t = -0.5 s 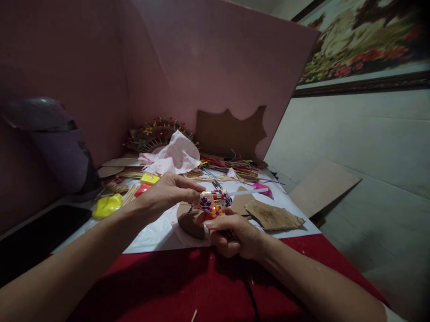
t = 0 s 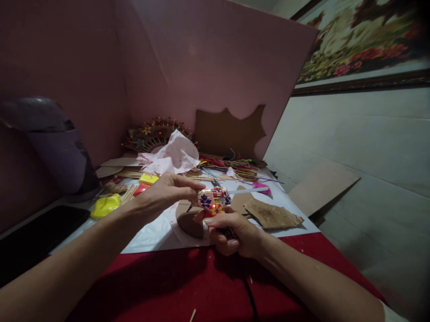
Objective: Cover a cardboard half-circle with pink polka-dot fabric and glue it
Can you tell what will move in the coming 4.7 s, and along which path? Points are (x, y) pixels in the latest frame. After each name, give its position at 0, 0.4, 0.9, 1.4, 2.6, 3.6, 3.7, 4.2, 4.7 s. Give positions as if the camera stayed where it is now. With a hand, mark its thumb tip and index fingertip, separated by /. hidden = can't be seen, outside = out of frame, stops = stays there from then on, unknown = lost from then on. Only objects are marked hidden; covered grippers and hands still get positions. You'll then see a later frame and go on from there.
left hand: (203, 197)/(209, 190) (205, 200)/(211, 190) (206, 199)/(211, 189) (208, 198)/(211, 189) (205, 202)/(210, 189) (206, 205)/(209, 192) (207, 206)/(208, 193) (205, 205)/(209, 192) (204, 204)/(209, 192)
right hand: (206, 223)/(203, 225) (208, 223)/(206, 226) (208, 220)/(201, 222) (206, 221)/(199, 221) (208, 219)/(207, 225) (208, 219)/(219, 231) (208, 220)/(217, 230) stops

